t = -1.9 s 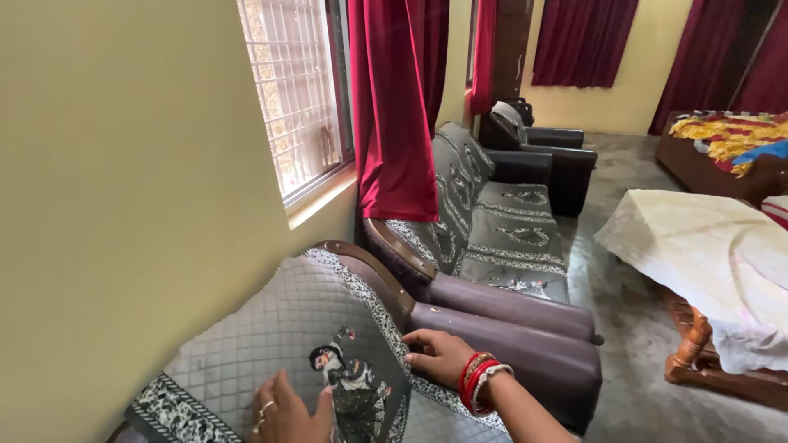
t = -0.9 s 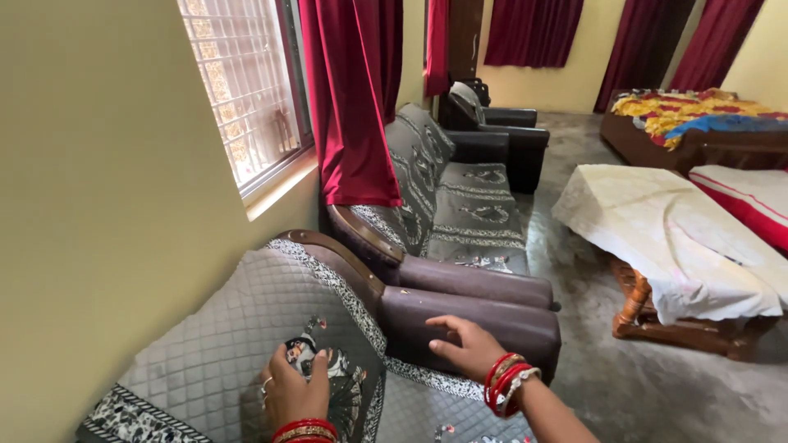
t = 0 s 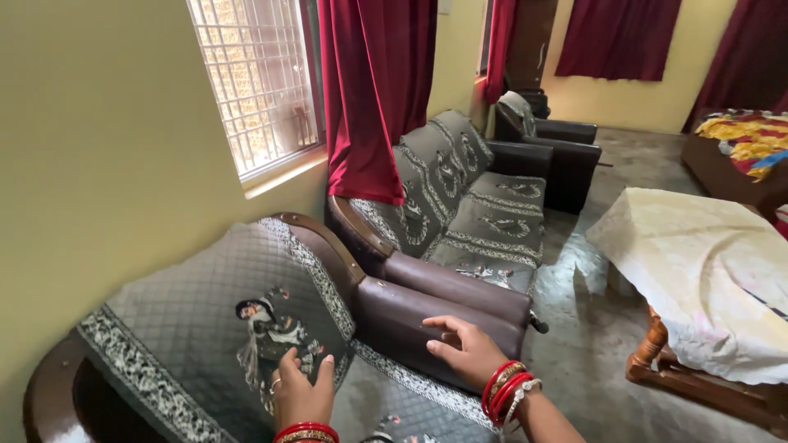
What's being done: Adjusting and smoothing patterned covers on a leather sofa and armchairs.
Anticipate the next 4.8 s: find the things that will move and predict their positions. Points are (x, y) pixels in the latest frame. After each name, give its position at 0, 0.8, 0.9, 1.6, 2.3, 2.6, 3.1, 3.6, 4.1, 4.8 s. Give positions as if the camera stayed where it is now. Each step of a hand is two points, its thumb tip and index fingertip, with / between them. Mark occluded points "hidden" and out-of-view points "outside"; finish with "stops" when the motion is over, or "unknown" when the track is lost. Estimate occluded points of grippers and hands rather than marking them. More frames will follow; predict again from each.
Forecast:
left hand: (328, 359)/(290, 350) (440, 292)/(407, 288) (447, 289)/(414, 285) (555, 256)/(523, 251) (658, 227)/(623, 220) (667, 218)/(633, 212) (663, 185)/(635, 182) (646, 170)/(620, 168) (640, 145)/(617, 150) (588, 130)/(572, 135)
right hand: (430, 348)/(427, 326) (555, 301)/(544, 285) (565, 299)/(554, 284) (679, 263)/(664, 253) (776, 240)/(757, 233) (770, 232)/(753, 226) (739, 204)/(723, 200) (719, 166)/(704, 163) (688, 146)/(677, 144) (634, 128)/(626, 128)

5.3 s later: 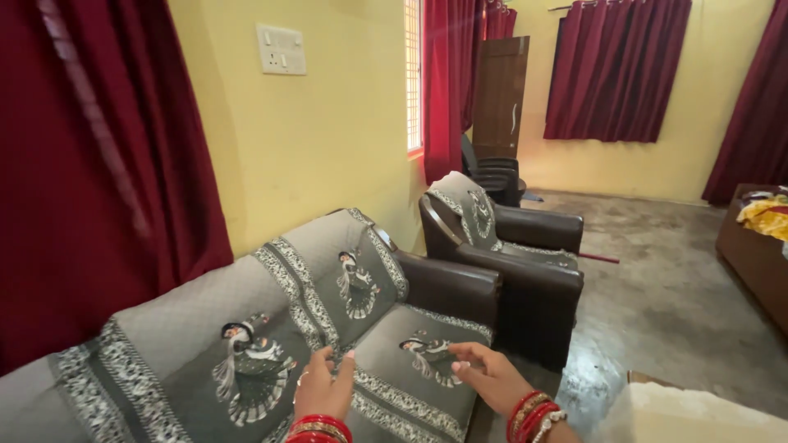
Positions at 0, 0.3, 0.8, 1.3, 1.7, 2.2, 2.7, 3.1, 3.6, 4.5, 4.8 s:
left hand: (350, 355)/(327, 350) (379, 314)/(355, 313) (420, 252)/(400, 254) (454, 218)/(436, 218) (479, 200)/(461, 201) (483, 187)/(466, 188) (489, 173)/(475, 173) (509, 167)/(496, 169) (536, 161)/(523, 163) (540, 150)/(528, 153) (540, 150)/(529, 153)
right hand: (456, 367)/(449, 353) (470, 306)/(461, 303) (497, 246)/(489, 249) (509, 211)/(503, 214) (525, 197)/(519, 199) (521, 187)/(515, 188) (525, 169)/(520, 171) (542, 159)/(536, 161) (565, 155)/(559, 155) (571, 141)/(564, 141) (570, 141)/(564, 143)

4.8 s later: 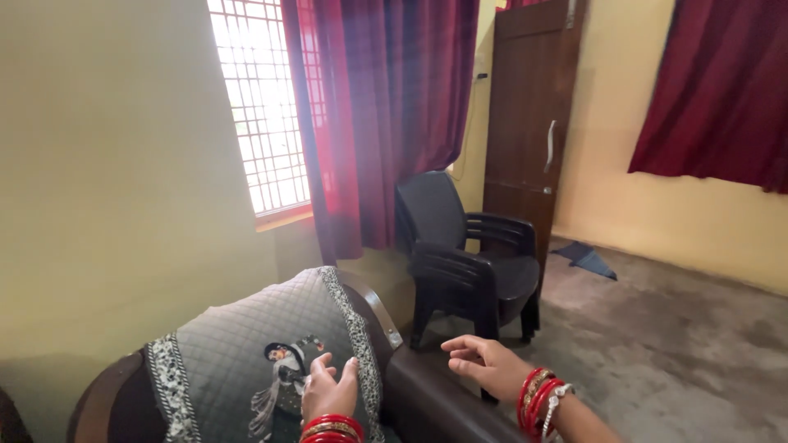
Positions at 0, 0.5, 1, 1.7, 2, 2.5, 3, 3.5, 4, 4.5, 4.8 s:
left hand: (352, 361)/(324, 357) (408, 344)/(377, 348) (418, 307)/(392, 313) (424, 266)/(404, 274) (432, 261)/(415, 271) (433, 251)/(420, 261) (397, 248)/(384, 257) (358, 259)/(344, 269) (335, 260)/(319, 271) (328, 256)/(312, 265) (322, 261)/(304, 269)
right hand: (452, 365)/(445, 351) (499, 311)/(486, 307) (493, 289)/(480, 287) (474, 245)/(462, 247) (471, 232)/(459, 234) (456, 225)/(445, 229) (416, 230)/(405, 232) (375, 241)/(364, 243) (341, 245)/(329, 245) (325, 258)/(310, 253) (323, 268)/(303, 261)

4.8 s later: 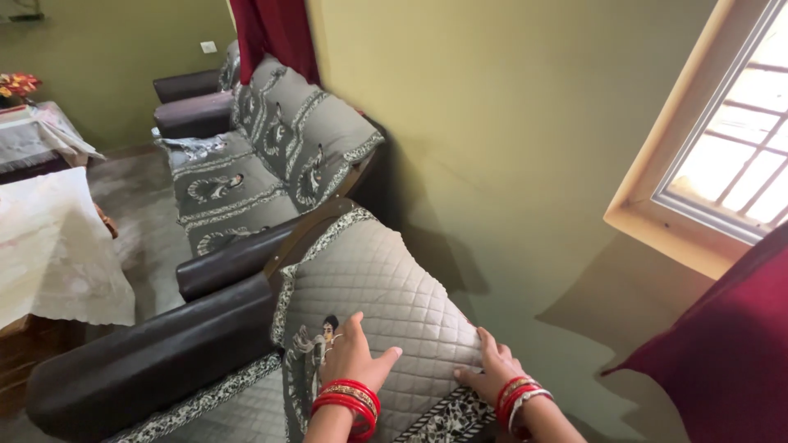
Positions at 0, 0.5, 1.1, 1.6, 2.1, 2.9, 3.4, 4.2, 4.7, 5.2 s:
grey quilted armchair backrest cover with dancer print: (369, 326) (369, 326) (370, 327) (362, 306) (366, 299) (368, 299) (390, 304) (396, 317) (413, 335) (427, 349)
left hand: (397, 352)/(355, 314) (443, 325)/(380, 292) (435, 318)/(441, 306) (452, 321)/(443, 294) (462, 320)/(454, 297) (473, 333)/(465, 309) (502, 390)/(475, 333) outside/(481, 399) outside outside
right hand: (456, 374)/(483, 328) (444, 364)/(479, 331) (453, 329)/(479, 357) (461, 320)/(477, 350) (475, 319)/(494, 347) (488, 337)/(507, 365) (518, 324)/(539, 349) (534, 341)/(553, 353) (556, 381)/(580, 395) (553, 392)/(586, 417)

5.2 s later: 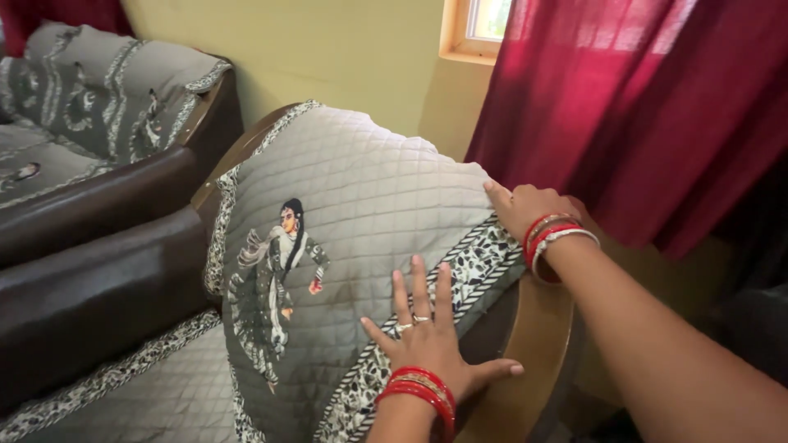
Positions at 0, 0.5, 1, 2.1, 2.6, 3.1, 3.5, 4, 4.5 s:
grey quilted armchair backrest cover with dancer print: (351, 252) (340, 255) (196, 382) stops
left hand: (521, 378)/(434, 263) (509, 382)/(436, 281) outside/(362, 384) outside outside outside outside outside outside
right hand: (491, 183)/(519, 207) (491, 225)/(529, 204) (391, 317)/(397, 275) outside outside outside outside outside outside

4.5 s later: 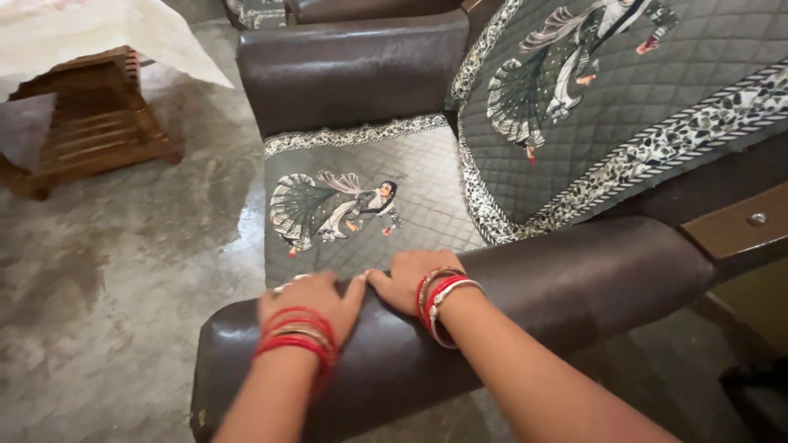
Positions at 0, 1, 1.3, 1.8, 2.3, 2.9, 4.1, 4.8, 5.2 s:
left hand: (361, 276)/(331, 283) (309, 272)/(267, 284) (313, 288)/(268, 295) (286, 333)/(241, 337) (271, 353)/(227, 348) (260, 341)/(222, 327) (247, 322)/(218, 307) (268, 284)/(238, 278) (274, 280)/(257, 268)
right hand: (368, 273)/(403, 280) (362, 265)/(398, 244) (368, 276)/(407, 279) (345, 306)/(383, 307) (333, 322)/(362, 316) (347, 292)/(364, 301) (310, 302)/(356, 293) (328, 279)/(355, 271) (332, 268)/(359, 259)

